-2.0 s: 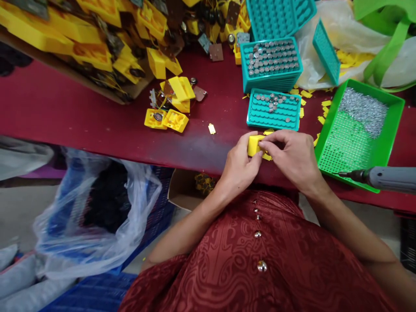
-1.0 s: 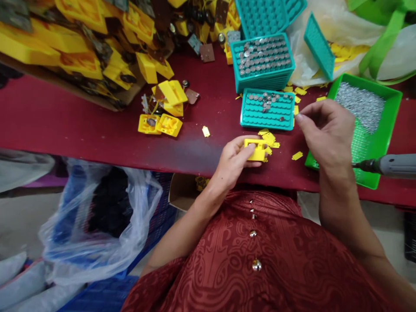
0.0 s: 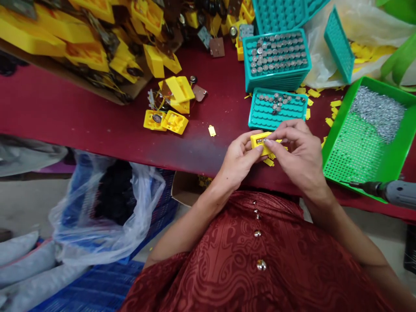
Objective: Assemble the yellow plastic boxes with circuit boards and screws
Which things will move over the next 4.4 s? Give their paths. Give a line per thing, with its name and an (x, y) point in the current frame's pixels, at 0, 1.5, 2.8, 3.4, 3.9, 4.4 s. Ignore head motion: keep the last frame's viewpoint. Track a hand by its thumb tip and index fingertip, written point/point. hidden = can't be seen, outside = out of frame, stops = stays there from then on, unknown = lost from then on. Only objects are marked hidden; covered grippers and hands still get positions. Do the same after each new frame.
yellow plastic box: (261, 143) (268, 142) (291, 159) stops
grey electric screwdriver: (398, 192) (398, 192) outside outside outside outside
left hand: (267, 145)/(264, 134) (273, 144)/(269, 132) (307, 164)/(294, 151) (303, 163)/(291, 149) (306, 161)/(292, 148) (306, 162)/(292, 148)
right hand: (266, 141)/(264, 140) (262, 153)/(274, 136) outside outside outside/(380, 119) outside/(405, 121)

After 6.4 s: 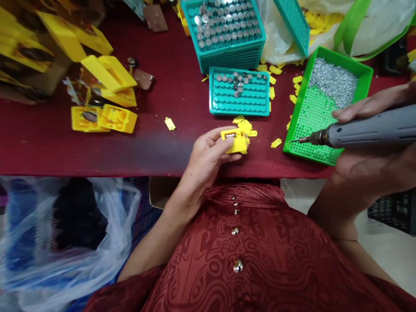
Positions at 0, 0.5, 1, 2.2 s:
yellow plastic box: (235, 141) (206, 140) (208, 147) (226, 150)
small yellow battery cover: hidden (234, 153) (239, 152) (225, 148)
left hand: (239, 138)/(238, 130) (210, 137)/(211, 128) (209, 146)/(208, 136) (230, 158)/(228, 136)

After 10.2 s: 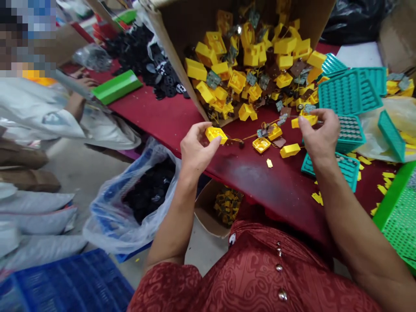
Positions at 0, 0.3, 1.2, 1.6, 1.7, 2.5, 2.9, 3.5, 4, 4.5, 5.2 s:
yellow plastic box: (216, 135) (217, 142) (242, 152) (261, 160) (264, 164) (281, 186) (287, 205) (297, 215) (312, 214) (317, 210) (317, 218)
small circuit board with wired buzzer: hidden hidden hidden (273, 165) (276, 174) (300, 188) (293, 194) (294, 197) (324, 203) (329, 202) (334, 210)
yellow plastic box: (304, 120) (302, 126) (295, 141) stops
right hand: (295, 122)/(303, 116) (270, 130)/(267, 126) (231, 160)/(224, 147) (282, 193)/(279, 186) (287, 194)/(284, 187) (329, 200)/(322, 197) (320, 224)/(316, 219) (321, 218)/(317, 219) (320, 219)/(315, 220) (320, 218)/(313, 220) (350, 223)/(340, 219)

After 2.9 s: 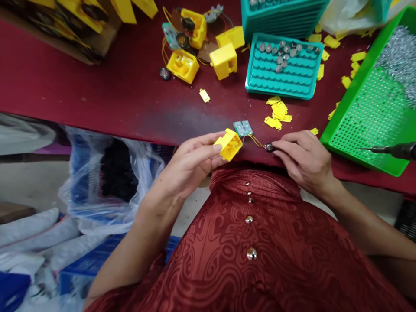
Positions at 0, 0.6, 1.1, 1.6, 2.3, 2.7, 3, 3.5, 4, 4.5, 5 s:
yellow plastic box: (229, 145) (244, 152) (261, 145) (264, 139) (265, 147) (260, 154) (241, 144) (214, 140) (231, 147) (239, 147) (242, 148)
small circuit board with wired buzzer: (243, 128) (247, 132) (275, 125) (281, 123) (284, 131) (283, 137) (264, 122) (221, 151) (232, 154) (240, 149) (245, 149)
left hand: (229, 146)/(233, 136) (243, 145)/(254, 142) (263, 137)/(267, 125) (272, 138)/(274, 124) (287, 151)/(271, 135) (284, 161)/(269, 144) (266, 142)/(249, 134) (209, 136)/(222, 125) (228, 149)/(237, 129) (246, 160)/(244, 131) (251, 159)/(248, 132)
right hand: (275, 151)/(270, 147) (277, 144)/(274, 146) (271, 147)/(266, 149) (271, 145)/(267, 150) (300, 140)/(290, 139) (296, 128)/(280, 136) (259, 125)/(276, 120) (223, 152)/(220, 156) (240, 151)/(237, 156) (250, 146)/(246, 151) (250, 148)/(248, 151)

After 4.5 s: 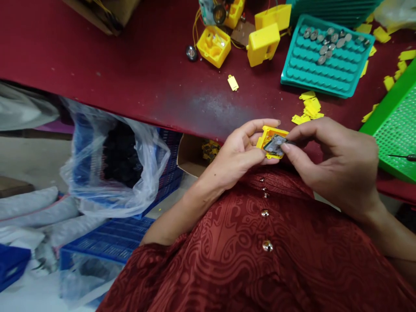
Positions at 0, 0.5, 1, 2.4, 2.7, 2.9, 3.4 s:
grey electric screwdriver: (411, 158) (411, 158) (411, 158) (411, 158) outside outside outside
yellow plastic box: (273, 143) (276, 144) (280, 145) (298, 131) (317, 135) (325, 139) (333, 138)
small circuit board with wired buzzer: (276, 145) (278, 146) (280, 145) (298, 132) (317, 135) (324, 140) (333, 139)
left hand: (282, 157)/(279, 126) (288, 157)/(283, 128) (297, 143)/(284, 128) (311, 128)/(302, 109) (339, 139)/(326, 119) (348, 143)/(328, 125) (354, 142)/(334, 128)
right hand: (287, 143)/(283, 147) (285, 144)/(281, 148) (290, 141)/(281, 137) unknown

